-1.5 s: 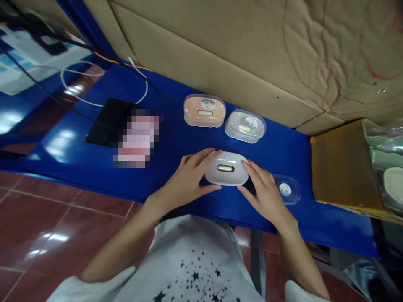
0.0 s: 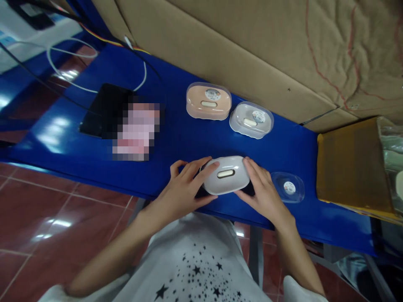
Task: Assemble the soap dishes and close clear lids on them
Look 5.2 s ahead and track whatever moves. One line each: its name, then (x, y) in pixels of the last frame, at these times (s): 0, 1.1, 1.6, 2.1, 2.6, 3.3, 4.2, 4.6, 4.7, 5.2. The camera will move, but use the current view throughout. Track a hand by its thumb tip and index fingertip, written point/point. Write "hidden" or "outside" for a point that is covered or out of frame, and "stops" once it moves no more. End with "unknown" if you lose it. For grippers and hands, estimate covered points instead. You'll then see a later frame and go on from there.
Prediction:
peach slotted soap tray: (208, 103) (208, 103) (208, 103) (208, 103) (208, 103) (208, 103) (208, 103) (208, 103) (208, 103) (213, 156)
white slotted soap tray: (226, 174) (226, 169) (227, 170) (227, 172) (230, 180) (227, 180) (287, 152) (311, 139) stops
clear lid with sticker: (210, 99) (210, 99) (210, 99) (210, 99) (210, 99) (210, 99) (210, 99) (210, 99) (213, 101) (218, 119)
clear lid with sticker: (288, 188) (288, 188) (288, 188) (282, 187) (234, 178) (229, 179) (289, 149) (315, 135) stops
left hand: (212, 190)/(219, 163) (216, 190)/(217, 158) (216, 188)/(219, 161) (213, 188)/(217, 160) (217, 193)/(220, 163) (215, 194)/(223, 167) (212, 188)/(222, 172) (211, 126)/(216, 101) (210, 118)/(212, 94) (217, 138)/(216, 113)
right hand: (237, 188)/(246, 158) (238, 184)/(245, 152) (237, 185)/(238, 158) (282, 201)/(289, 175) (238, 197)/(249, 167) (232, 197)/(239, 167) (289, 164)/(301, 144) (263, 161)/(260, 143) (260, 162)/(256, 145) (240, 180)/(239, 158)

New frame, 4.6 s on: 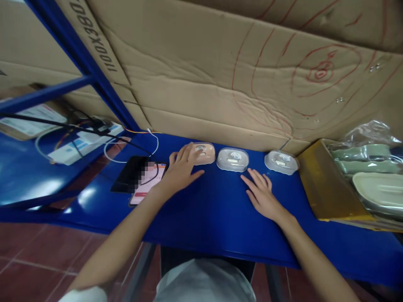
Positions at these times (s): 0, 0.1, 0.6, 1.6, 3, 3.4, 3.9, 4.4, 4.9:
peach slotted soap tray: (203, 155) (203, 155) (209, 194) (211, 193) (199, 180) (199, 176) stops
white slotted soap tray: (232, 161) (232, 161) (232, 161) (232, 161) (232, 161) (232, 161) (232, 161) (238, 177) (237, 184)
clear lid with sticker: (203, 151) (202, 152) (205, 165) (201, 156) stops
cream oval soap dish base: hidden hidden hidden hidden (213, 212) (200, 207) stops
left hand: (202, 170)/(203, 153) (201, 164)/(201, 149) (207, 178)/(203, 161) (206, 209)/(215, 192) (206, 206)/(214, 187) (206, 204)/(220, 183) (237, 176)/(240, 156) (237, 165)/(235, 148) (234, 167)/(236, 157)
right hand: (250, 190)/(242, 175) (248, 191)/(240, 178) (233, 211)/(225, 191) (233, 215)/(223, 198) (232, 216)/(225, 211) (236, 209)/(228, 201) (245, 195)/(239, 188) (244, 197)/(238, 186) (245, 198)/(237, 195)

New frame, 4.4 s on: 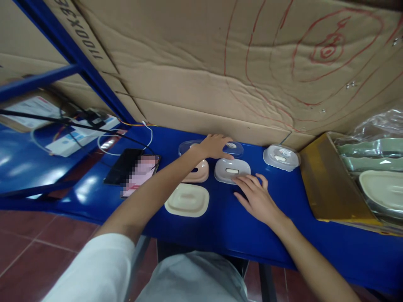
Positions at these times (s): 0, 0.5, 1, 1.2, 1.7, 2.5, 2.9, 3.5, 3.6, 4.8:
white slotted soap tray: (281, 159) (281, 159) (281, 159) (281, 159) (281, 159) (275, 166) (280, 182) (283, 189) (283, 189) (272, 177)
white slotted soap tray: (232, 171) (231, 179) (235, 179) (232, 164) (231, 174) stops
clear lid with sticker: (282, 155) (282, 155) (282, 155) (282, 155) (282, 155) (276, 163) (282, 179) (268, 160) (265, 159) (262, 156)
cream oval soap dish base: hidden hidden hidden (231, 184) (227, 203) stops
left hand: (232, 159)/(232, 141) (228, 161)/(232, 151) (230, 190)/(234, 179) (229, 177)/(232, 163) (227, 185)/(230, 171) (225, 202)/(233, 186) (187, 209)/(195, 199) (181, 208)/(189, 200) stops
right hand: (237, 192)/(231, 181) (238, 193)/(229, 191) (247, 187)/(242, 180) (243, 191)/(238, 188) (228, 218)/(224, 219) (271, 174)/(273, 158) (276, 186)/(281, 169) (261, 170)/(263, 154) (258, 169)/(260, 152) (270, 191)/(269, 180)

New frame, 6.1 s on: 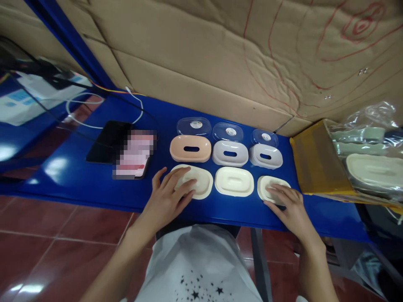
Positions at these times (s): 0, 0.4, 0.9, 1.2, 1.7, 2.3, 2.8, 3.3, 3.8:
peach slotted soap tray: (191, 149) (191, 149) (192, 151) (189, 167) (189, 174) (192, 175) stops
clear lid with sticker: (194, 127) (194, 127) (194, 127) (194, 127) (194, 127) (194, 127) (195, 136) (194, 172) (194, 173)
cream oval soap dish base: (192, 182) (191, 182) (183, 182) (184, 182) (186, 188) hidden hidden hidden hidden
left hand: (190, 189)/(197, 183) (185, 197)/(189, 178) (181, 194)/(179, 176) (185, 189)/(169, 162) (185, 191)/(183, 168) (185, 189)/(183, 170) (186, 190)/(175, 161) (187, 189)/(170, 160) (188, 190)/(173, 163)
right hand: (267, 201)/(266, 190) (260, 190)/(257, 179) (207, 160)/(200, 158) (204, 179)/(197, 177) (207, 187)/(194, 187) (206, 144)/(194, 133) (197, 148)/(193, 128) (204, 187)/(193, 166) (203, 187)/(191, 167)

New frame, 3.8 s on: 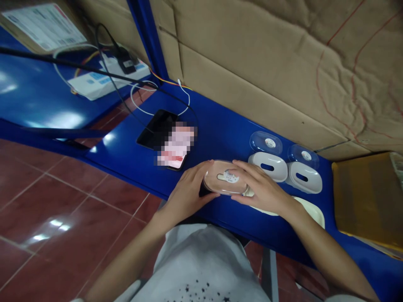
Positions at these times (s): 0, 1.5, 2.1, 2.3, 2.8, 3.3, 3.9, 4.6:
peach slotted soap tray: (225, 179) (229, 139) stops
white slotted soap tray: (268, 168) (278, 170) (275, 177) (270, 176) (265, 179) (263, 178) (258, 180) (256, 175)
clear lid with sticker: (227, 177) (230, 135) stops
clear lid with sticker: (266, 143) (266, 143) (266, 143) (266, 143) (266, 143) (266, 143) (266, 142) (273, 169)
cream oval soap dish base: (264, 206) (272, 199) (264, 187) (261, 187) hidden hidden hidden hidden
left hand: (217, 192)/(212, 163) (256, 207)/(267, 187) (246, 185)/(262, 158) (246, 183)/(261, 159) (247, 185)/(261, 162) (243, 182)/(258, 163) (241, 187)/(254, 162) (242, 185)/(253, 154)
right hand: (234, 194)/(228, 171) (285, 186)/(278, 177) (275, 195)/(268, 186) (272, 196)/(265, 187) (270, 194)/(263, 186) (266, 195)/(260, 186) (277, 162)/(274, 144) (276, 186)/(280, 163)

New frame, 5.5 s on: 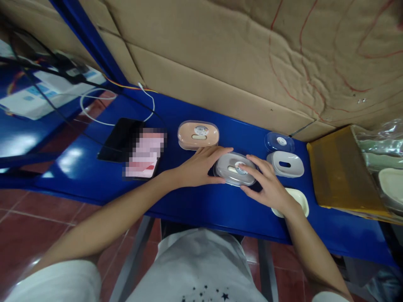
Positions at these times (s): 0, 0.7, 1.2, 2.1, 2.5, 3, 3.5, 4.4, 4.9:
white slotted soap tray: (285, 164) (285, 164) (285, 164) (285, 164) (285, 164) (268, 164) (263, 164) (238, 174) (237, 175)
white slotted soap tray: (235, 170) (236, 166) (235, 140) stops
clear lid with sticker: (236, 168) (237, 163) (236, 137) stops
cream oval soap dish base: (292, 203) (292, 203) (292, 203) (292, 198) (252, 188) (235, 179) (234, 178) hidden hidden
left hand: (225, 181)/(234, 150) (225, 176)/(232, 151) (224, 169)/(234, 157) (227, 185)/(240, 172) (226, 198)/(241, 182) (224, 189)/(225, 179) (216, 183)/(229, 166) (225, 189)/(239, 161) (224, 188)/(238, 163)
right hand: (243, 185)/(239, 166) (243, 180)/(238, 162) (240, 151)/(237, 135) (265, 193)/(265, 182) (268, 182)/(263, 171) (267, 179)/(266, 168) (262, 177)/(272, 155) (240, 191)/(246, 161) (240, 192)/(244, 164)

